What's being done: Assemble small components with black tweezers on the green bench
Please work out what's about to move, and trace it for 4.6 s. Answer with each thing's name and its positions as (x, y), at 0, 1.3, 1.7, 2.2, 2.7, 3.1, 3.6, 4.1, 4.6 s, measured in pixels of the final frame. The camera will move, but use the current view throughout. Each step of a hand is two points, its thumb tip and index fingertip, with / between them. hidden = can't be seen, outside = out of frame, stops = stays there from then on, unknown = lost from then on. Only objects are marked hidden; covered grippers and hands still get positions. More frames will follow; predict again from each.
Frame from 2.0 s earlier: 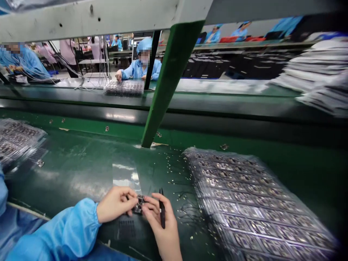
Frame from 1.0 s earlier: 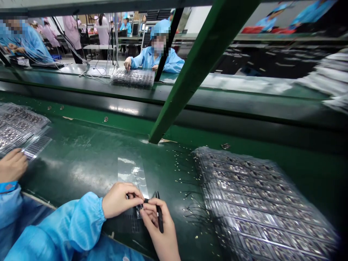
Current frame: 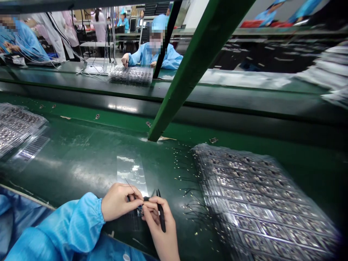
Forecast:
black tweezers: (161, 211) (163, 215) (162, 215) (162, 215) (167, 216) (170, 210) (166, 208) stops
small circuit board: (140, 210) (131, 225) (131, 225) (132, 225) (132, 225) (137, 209) stops
left hand: (140, 201)/(143, 203) (130, 216)/(132, 222) (131, 216)/(132, 222) (131, 215)/(132, 222) (130, 216)/(132, 223) (140, 201)/(138, 202) stops
right hand: (144, 206)/(149, 203) (148, 210)/(151, 214) (146, 211)/(153, 215) (146, 209)/(152, 216) (151, 211)/(157, 217) (159, 203)/(163, 207) (154, 200)/(157, 206) stops

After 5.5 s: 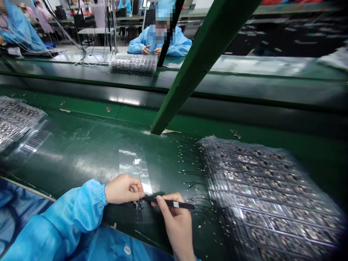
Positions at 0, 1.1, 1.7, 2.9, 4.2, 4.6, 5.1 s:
black tweezers: (171, 204) (165, 200) (163, 200) (172, 202) hidden hidden (167, 210)
small circuit board: (139, 203) (142, 202) (142, 203) (116, 113) (99, 109) stops
left hand: (144, 196)/(141, 197) (145, 192)/(145, 195) (145, 194)/(144, 196) (118, 109)/(116, 107) (245, 214)/(265, 214) (255, 220)/(253, 222) (243, 201)/(253, 208)
right hand: (157, 196)/(161, 201) (149, 196)/(152, 192) (148, 197)/(151, 191) (166, 191)/(160, 184) unknown

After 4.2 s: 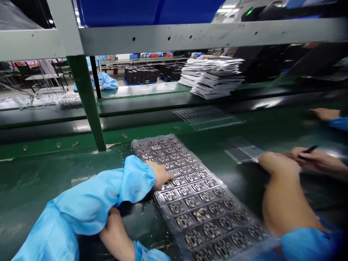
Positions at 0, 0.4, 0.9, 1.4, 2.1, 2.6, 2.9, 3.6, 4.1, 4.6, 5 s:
black tweezers: hidden hidden (112, 215) (111, 197) (110, 202) (111, 202) (112, 200) (110, 200) (111, 201) (115, 214) (115, 216)
small circuit board: hidden hidden hidden (95, 208) (95, 211) (95, 211) (96, 209) (96, 211) (96, 210) (85, 235) (84, 241)
left hand: (159, 188)/(170, 183) (164, 189)/(165, 192) (130, 180)/(138, 181) (89, 198)/(100, 204) (97, 200)/(100, 200) (97, 200)/(100, 200) (96, 198)/(99, 199) (97, 201)/(100, 202) (97, 203)/(97, 207) (85, 221)/(85, 227) (86, 231)/(86, 235)

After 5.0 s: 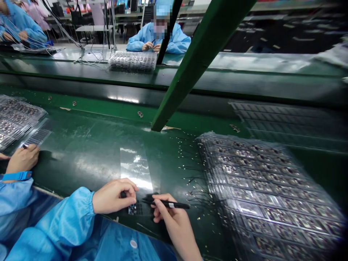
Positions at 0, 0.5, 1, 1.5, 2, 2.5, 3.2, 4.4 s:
black tweezers: (169, 204) (165, 205) (165, 205) (170, 206) (172, 197) (169, 196) stops
small circuit board: (132, 208) (135, 211) (135, 212) (136, 212) (139, 196) stops
left hand: (134, 200)/(134, 204) (136, 204)/(136, 207) (137, 204)/(136, 207) (137, 204)/(135, 207) (143, 188)/(139, 190) (142, 188)/(139, 192) (142, 189)/(139, 192) (143, 191)/(140, 193)
right hand: (154, 196)/(151, 198) (150, 201)/(156, 206) (149, 199)/(154, 206) (156, 199)/(159, 205) (160, 191)/(162, 195) (156, 189)/(158, 194) stops

